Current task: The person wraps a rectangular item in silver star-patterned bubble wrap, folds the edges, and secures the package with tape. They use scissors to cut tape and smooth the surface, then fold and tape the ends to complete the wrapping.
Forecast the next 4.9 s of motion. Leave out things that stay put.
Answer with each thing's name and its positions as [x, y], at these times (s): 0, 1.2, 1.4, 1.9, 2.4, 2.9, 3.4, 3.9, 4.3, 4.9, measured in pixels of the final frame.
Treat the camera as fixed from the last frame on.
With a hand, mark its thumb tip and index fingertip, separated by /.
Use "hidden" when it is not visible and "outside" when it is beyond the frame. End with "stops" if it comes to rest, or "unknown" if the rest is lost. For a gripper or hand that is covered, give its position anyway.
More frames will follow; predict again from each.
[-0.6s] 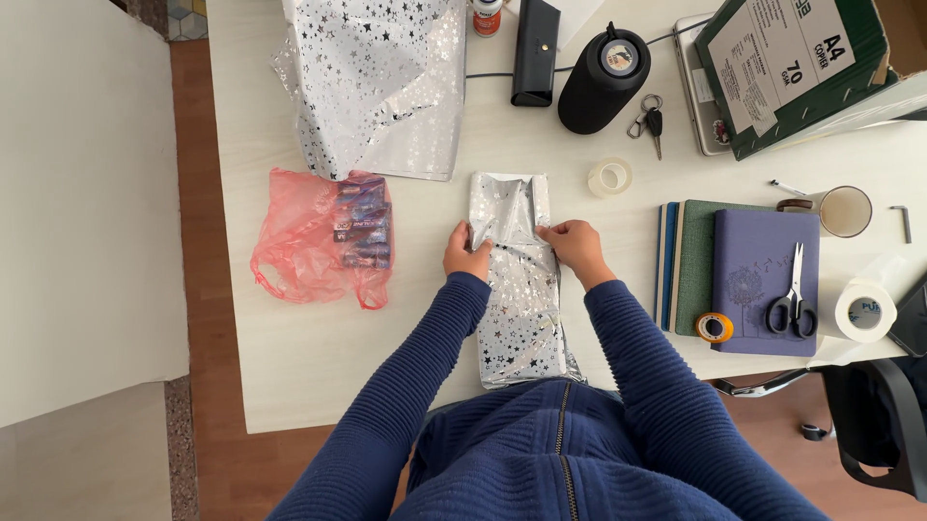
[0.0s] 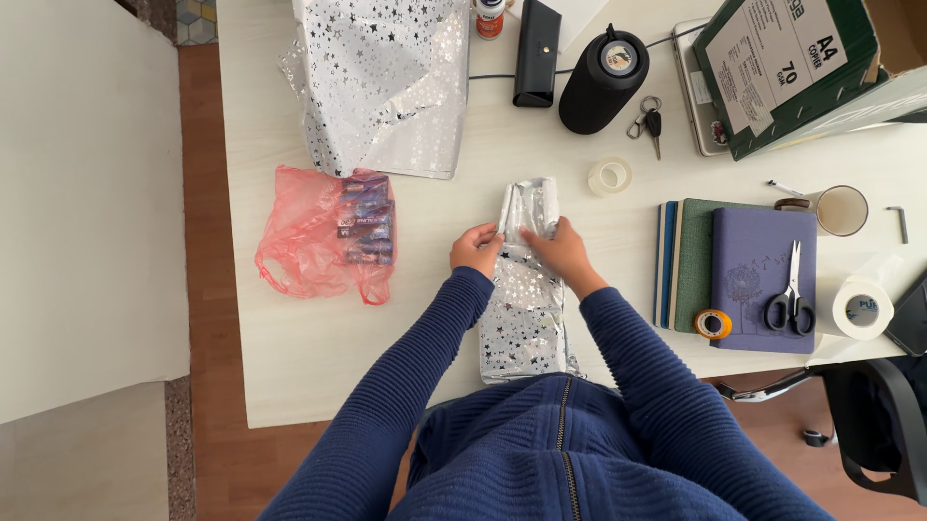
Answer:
silver star-patterned wrapped package: [523, 282] [536, 348] [534, 361] [528, 390] [537, 377] [530, 352] [562, 355] [566, 355] [533, 348] [553, 340]
left hand: [501, 236]/[493, 226] [566, 350]/[554, 294] [563, 364]/[563, 324] [548, 388]/[548, 376] [569, 383]/[582, 354] [560, 349]/[559, 327] [585, 393]/[579, 304] [543, 384]/[591, 296] [577, 339]/[593, 299] [579, 356]/[576, 342]
right hand: [522, 229]/[549, 233] [539, 298]/[561, 262] [524, 322]/[569, 298] [513, 418]/[541, 403] [586, 401]/[598, 316] [498, 382]/[575, 299] [522, 344]/[529, 312] [530, 347]/[570, 311] [518, 346]/[543, 327] [606, 318]/[618, 293]

